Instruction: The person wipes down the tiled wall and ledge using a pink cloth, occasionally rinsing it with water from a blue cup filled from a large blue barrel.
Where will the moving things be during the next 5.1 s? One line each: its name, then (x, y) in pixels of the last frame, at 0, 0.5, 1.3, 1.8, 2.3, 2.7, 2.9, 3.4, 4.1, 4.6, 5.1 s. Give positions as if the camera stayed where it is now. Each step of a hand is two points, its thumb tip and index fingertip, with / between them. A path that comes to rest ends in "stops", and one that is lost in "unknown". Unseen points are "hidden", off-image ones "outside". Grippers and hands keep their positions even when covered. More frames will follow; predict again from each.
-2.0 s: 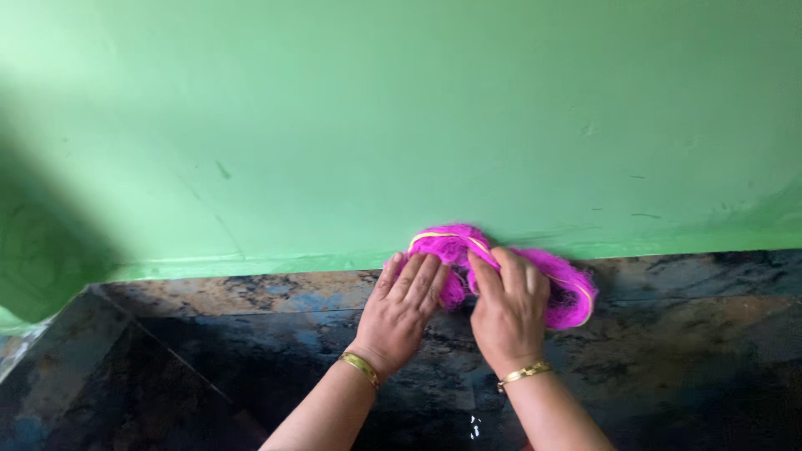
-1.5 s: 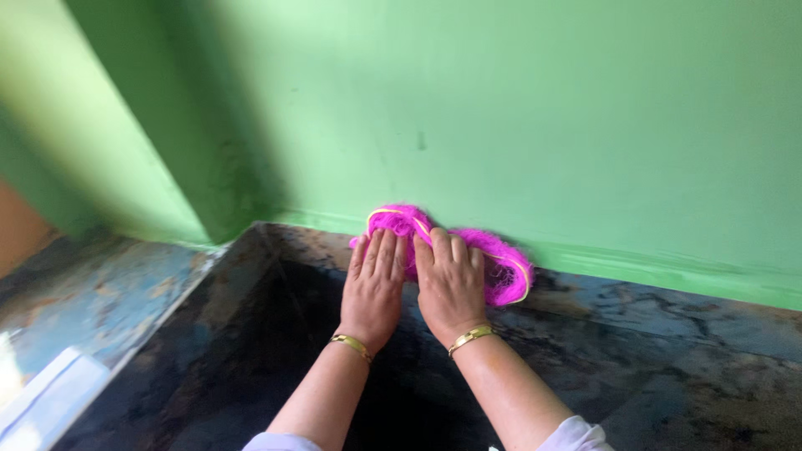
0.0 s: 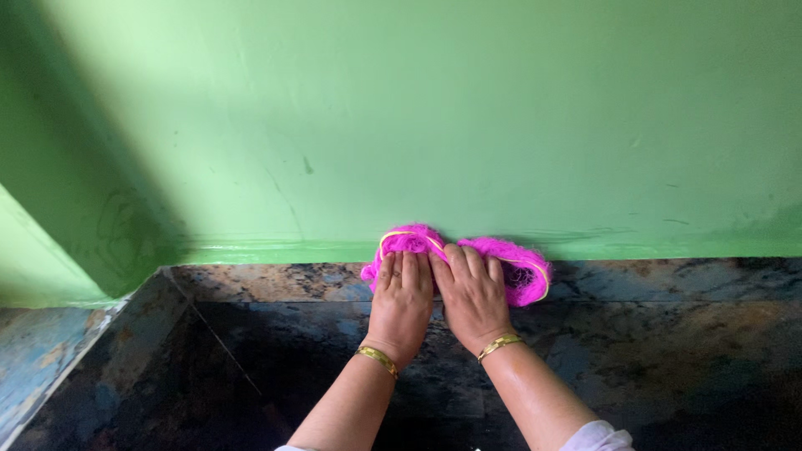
pink cloth with yellow trim: (456, 259) (595, 260) (649, 276) (486, 346) (403, 329) (435, 414) (466, 449) outside outside (548, 444) outside
left hand: (422, 286)/(418, 249) (551, 280)/(554, 246) (587, 330)/(620, 287) (442, 382)/(461, 349) (376, 365)/(380, 340) outside/(407, 429) outside outside outside outside outside
right hand: (444, 277)/(436, 250) (579, 273)/(574, 242) (663, 289)/(667, 260) (496, 359)/(494, 342) (411, 347)/(402, 332) (454, 438)/(424, 421) outside outside outside outside outside

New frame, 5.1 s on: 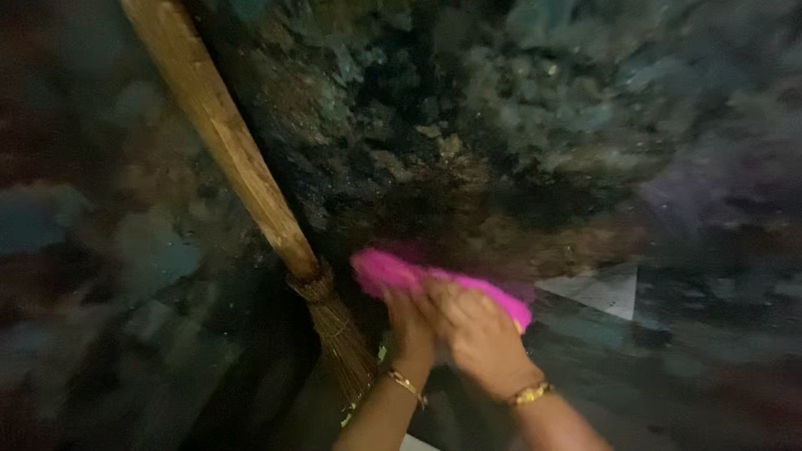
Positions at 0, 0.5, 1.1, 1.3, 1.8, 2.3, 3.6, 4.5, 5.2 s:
pink cloth with yellow trim: (439, 283) (385, 289) (410, 267) (480, 223) (596, 356) outside outside outside outside
left hand: (422, 275)/(393, 252) (412, 295)/(374, 265) (404, 275)/(352, 259) (492, 250)/(443, 218) (560, 377)/(575, 355) (776, 416)/outside outside outside outside
right hand: (445, 329)/(420, 292) (386, 331)/(354, 303) (449, 331)/(423, 283) (545, 304)/(525, 260) (616, 401)/(600, 372) outside outside outside outside

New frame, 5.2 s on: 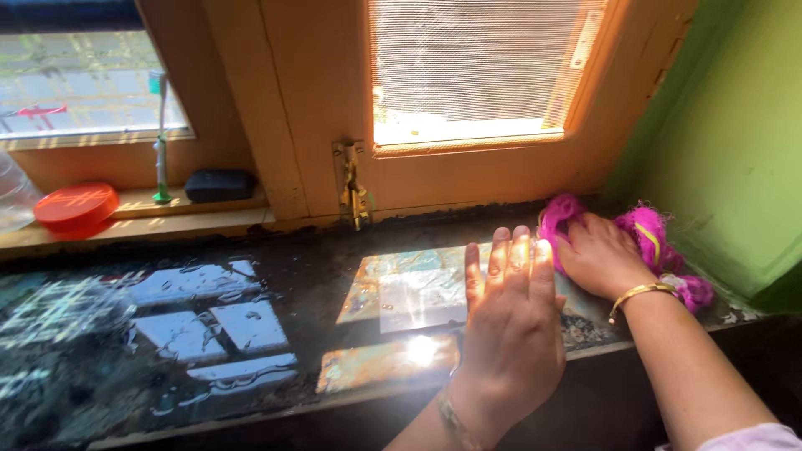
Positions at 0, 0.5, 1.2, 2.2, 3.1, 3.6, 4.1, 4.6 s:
pink cloth with yellow trim: (627, 244) (468, 267) (465, 281) (361, 273) (23, 378) (168, 393) (407, 328) (579, 266)
left hand: (553, 298)/(542, 245) (385, 274)/(346, 238) (354, 298)/(324, 267) (222, 346)/(227, 290) outside outside (265, 376)/(261, 321) (376, 279)/(349, 244)
right hand: (556, 243)/(567, 231) (400, 300)/(411, 259) (385, 309)/(404, 267) (302, 304)/(296, 257) outside (76, 446)/(79, 393) (355, 359)/(366, 321) (537, 278)/(547, 243)

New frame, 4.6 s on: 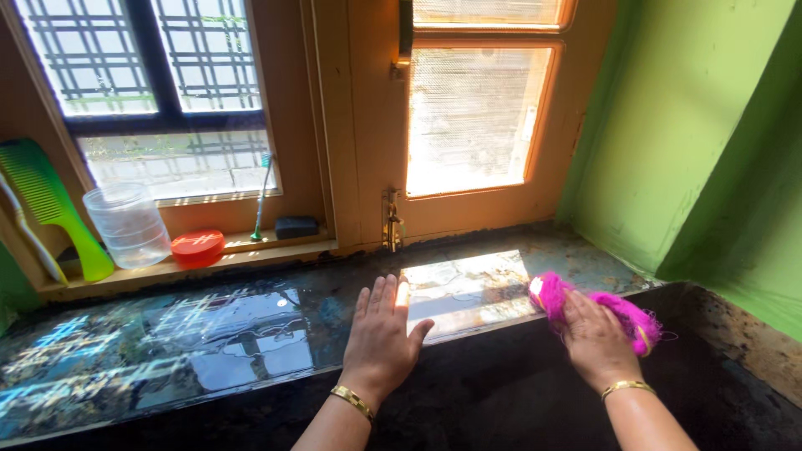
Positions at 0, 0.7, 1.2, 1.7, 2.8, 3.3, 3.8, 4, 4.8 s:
pink cloth with yellow trim: (597, 311) (644, 276) (483, 355) (566, 378) (488, 362) (516, 340) (532, 408) (499, 423) (543, 323)
left hand: (432, 320)/(403, 291) (438, 297)/(409, 264) (441, 297)/(414, 267) (440, 296)/(415, 267) (440, 298)/(416, 281) (440, 294)/(416, 280) (439, 293)/(417, 280) (439, 296)/(417, 276) (437, 300)/(415, 281)
right hand: (560, 323)/(565, 291) (627, 290)/(640, 258) (454, 373)/(470, 335) (548, 362)/(562, 367) (458, 346)/(492, 343) (484, 334)/(516, 329) (559, 379)/(574, 387) (525, 393)/(540, 402) (511, 318)/(542, 314)

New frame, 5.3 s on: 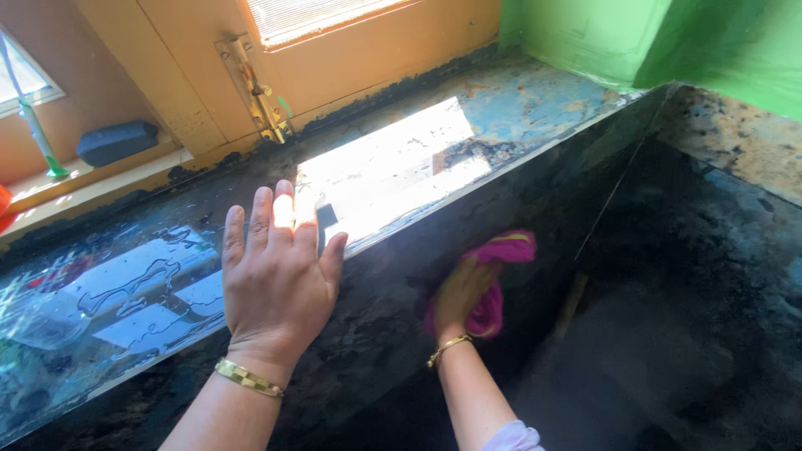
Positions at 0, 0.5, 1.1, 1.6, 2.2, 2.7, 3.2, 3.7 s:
pink cloth with yellow trim: (489, 276) (557, 252) (592, 229) (442, 267) (630, 165) (424, 265) (624, 239) outside
left hand: (343, 238)/(307, 216) (340, 247)/(305, 212) (339, 251)/(305, 212) (357, 268)/(314, 232) (343, 280)/(299, 247) (343, 287)/(304, 253) (348, 288)/(311, 259) (544, 245)/(510, 186)
right hand: (488, 251)/(514, 246) (544, 226)/(567, 226) (586, 199)/(604, 199) (392, 292)/(404, 250) (569, 158)/(579, 137) (380, 290)/(380, 259) (598, 237)/(587, 237) outside

